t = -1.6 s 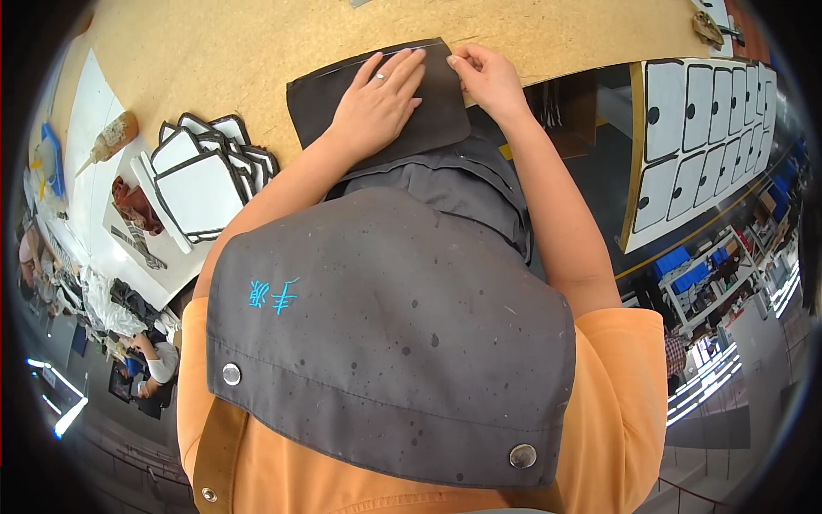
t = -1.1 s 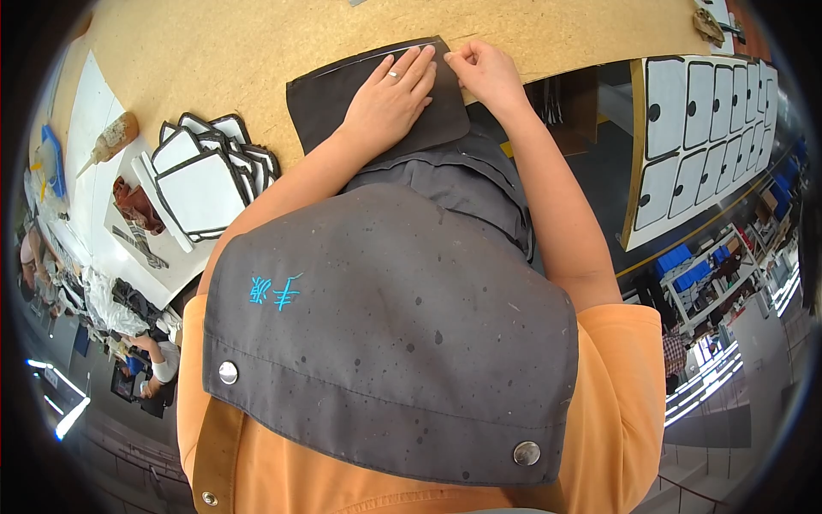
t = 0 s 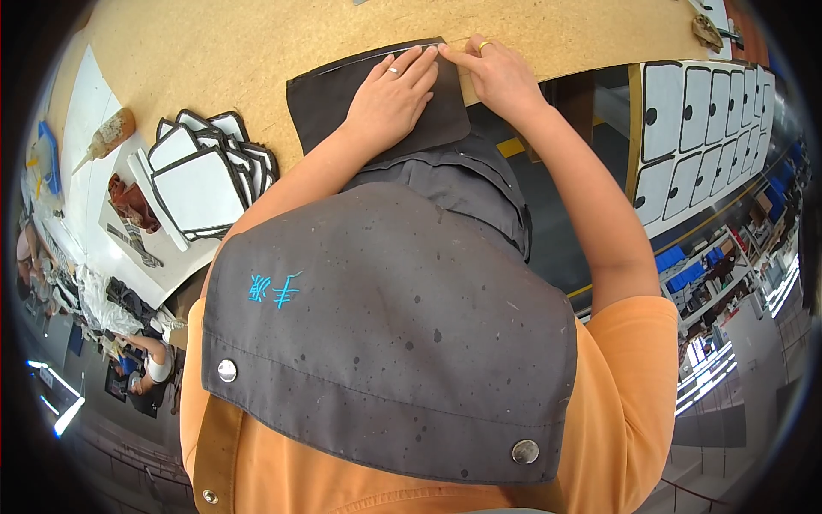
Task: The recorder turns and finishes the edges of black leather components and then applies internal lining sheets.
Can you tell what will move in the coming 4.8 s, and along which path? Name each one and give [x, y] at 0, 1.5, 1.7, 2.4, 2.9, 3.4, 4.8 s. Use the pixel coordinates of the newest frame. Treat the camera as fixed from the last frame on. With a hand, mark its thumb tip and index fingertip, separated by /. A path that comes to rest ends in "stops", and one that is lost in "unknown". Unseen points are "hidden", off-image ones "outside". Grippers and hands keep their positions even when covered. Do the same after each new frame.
left hand: [428, 93]/[435, 63] [399, 94]/[406, 62] [359, 109]/[355, 75] [411, 89]/[418, 57] [421, 85]/[433, 55] [411, 90]/[420, 61] [299, 108]/[300, 91]
right hand: [474, 62]/[445, 46] [448, 75]/[427, 57] [435, 72]/[414, 50] [483, 67]/[469, 43] [467, 61]/[446, 42] [461, 59]/[438, 38] [352, 87]/[320, 67]

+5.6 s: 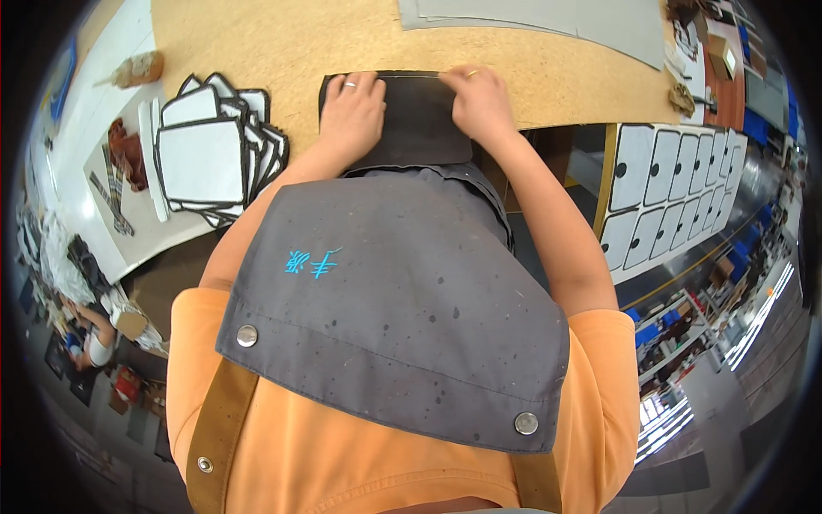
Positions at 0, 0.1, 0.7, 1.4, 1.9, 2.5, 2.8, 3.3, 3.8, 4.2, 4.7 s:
black leather panel: [397, 120] [394, 118] [392, 116] [393, 112] [393, 114] outside outside outside outside outside outside
left hand: [374, 105]/[373, 80] [409, 114]/[416, 88] [431, 114]/[448, 90] [434, 95]/[440, 76] [444, 66]/[447, 54] outside outside unknown
right hand: [461, 94]/[445, 74] [492, 81]/[480, 65] [471, 101]/[454, 83] [448, 136]/[456, 153] [444, 90]/[458, 94] outside outside unknown

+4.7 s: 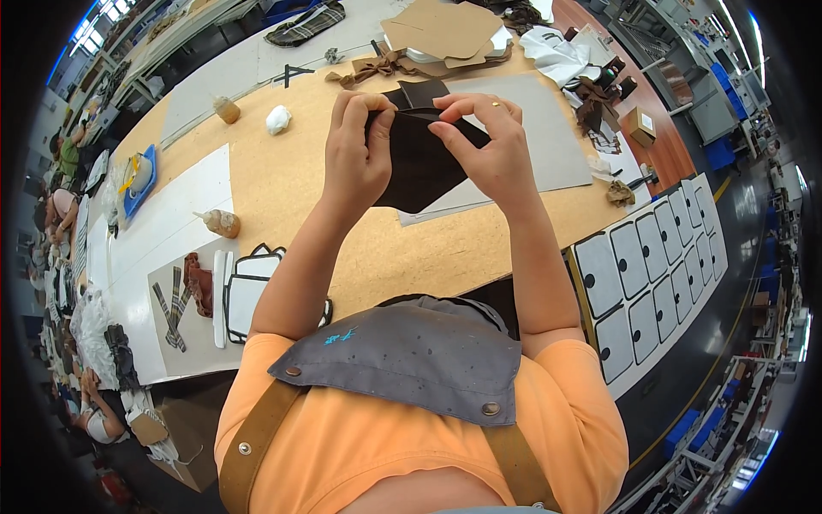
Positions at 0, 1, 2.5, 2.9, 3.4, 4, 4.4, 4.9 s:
black leather panel: [419, 155] [423, 150] [403, 225] [402, 221] [412, 224] [419, 207] [421, 241] [423, 250]
left hand: [391, 114]/[388, 110] [404, 121]/[406, 110] [367, 223]/[372, 207] [375, 223]/[376, 210] [385, 212]/[390, 204] [393, 206]/[398, 198] [400, 203]/[405, 207] [420, 222]/[421, 218]
right hand: [436, 127]/[446, 121] [441, 126]/[452, 131] [441, 207]/[436, 193] [443, 207]/[442, 200] [451, 206]/[449, 203] [457, 203]/[452, 198] [462, 211]/[459, 202] [454, 227]/[451, 220]

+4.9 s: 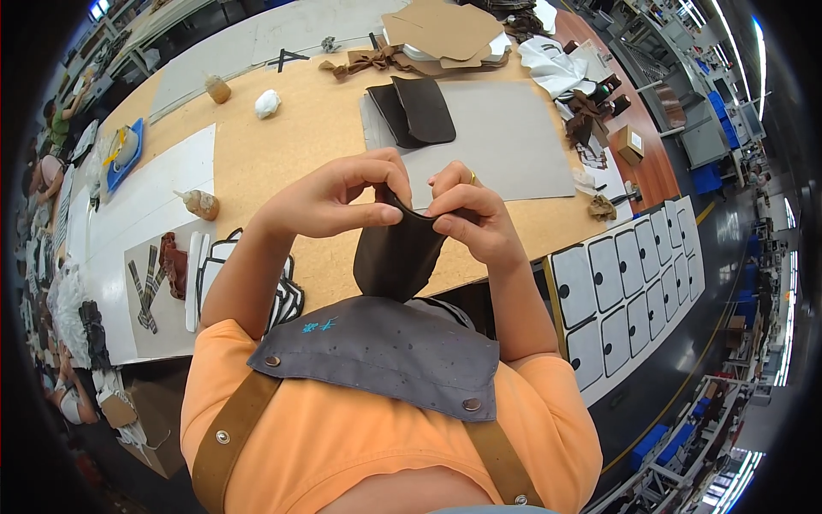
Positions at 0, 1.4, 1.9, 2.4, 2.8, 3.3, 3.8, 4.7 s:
black leather panel: [399, 248] [395, 230] [385, 232] [385, 223] [400, 212] [434, 151] [377, 205] [383, 204]
left hand: [399, 219]/[400, 215] [415, 224]/[405, 216] [400, 210]/[399, 204] [402, 197]/[401, 199] [408, 193]/[416, 184] [347, 176]/[337, 140] [337, 195]/[345, 190] [353, 189]/[360, 180]
right hand: [432, 227]/[430, 219] [425, 229]/[430, 219] [431, 220]/[439, 214] [413, 218]/[419, 209] [422, 201]/[426, 203] [530, 178]/[513, 162] [432, 198]/[436, 159] [428, 195]/[431, 188]

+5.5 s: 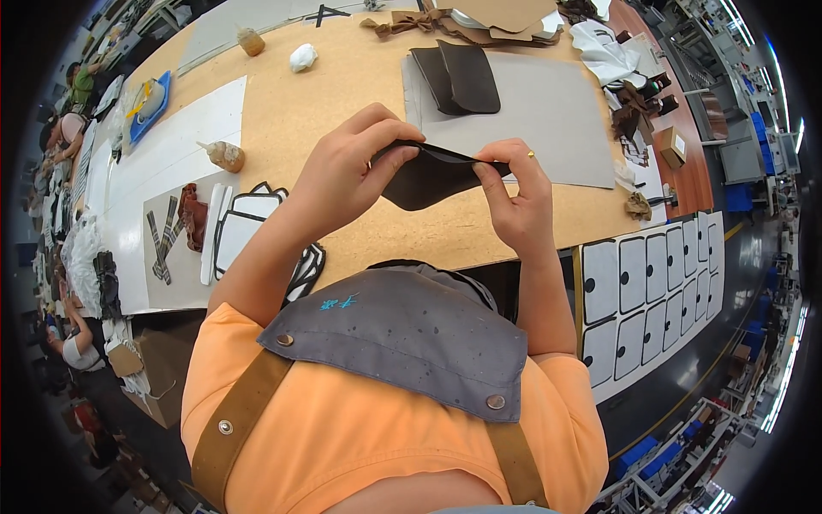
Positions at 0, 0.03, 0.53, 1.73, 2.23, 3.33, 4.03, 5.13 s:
black leather panel: [432, 173] [432, 173] [440, 176] [423, 216] [419, 207] [416, 213] [406, 230] [406, 202]
left hand: [404, 152]/[418, 141] [404, 152]/[417, 142] [413, 156]/[423, 149] [435, 193]/[440, 183] [436, 199]/[435, 188] [431, 217]/[427, 205] [421, 221]/[417, 212] [423, 198]/[420, 191]
right hand: [479, 165]/[483, 160] [480, 165]/[483, 160] [485, 170]/[483, 166] [451, 203]/[459, 193] [445, 200]/[457, 195] [448, 214]/[452, 210] [446, 234]/[450, 219] [439, 208]/[440, 203]

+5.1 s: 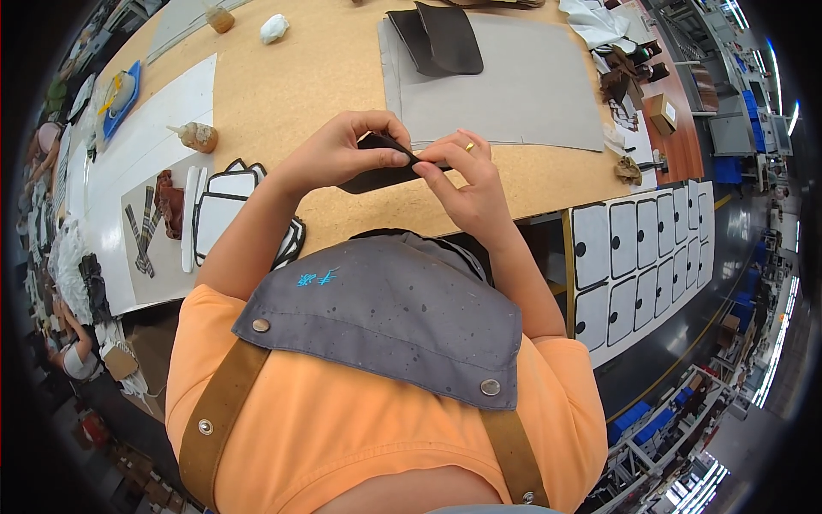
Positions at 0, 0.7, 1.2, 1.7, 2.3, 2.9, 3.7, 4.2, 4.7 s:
black leather panel: [385, 167] [394, 180] [416, 185] [391, 186] [392, 202] [406, 197] [424, 191] [398, 181] [392, 192]
left hand: [403, 162]/[399, 155] [392, 139]/[394, 131] [403, 168]/[399, 159] [404, 176]/[404, 169] [399, 191]/[395, 184] [398, 183]/[391, 176] [394, 167]/[391, 158] [402, 172]/[401, 161] [409, 174]/[400, 168]
right hand: [420, 172]/[421, 166] [441, 175]/[445, 167] [440, 175]/[443, 165] [425, 174]/[430, 171] [433, 188]/[438, 184] [440, 181]/[442, 175] [447, 171]/[451, 166] [426, 172]/[429, 165] [432, 170]/[435, 167]

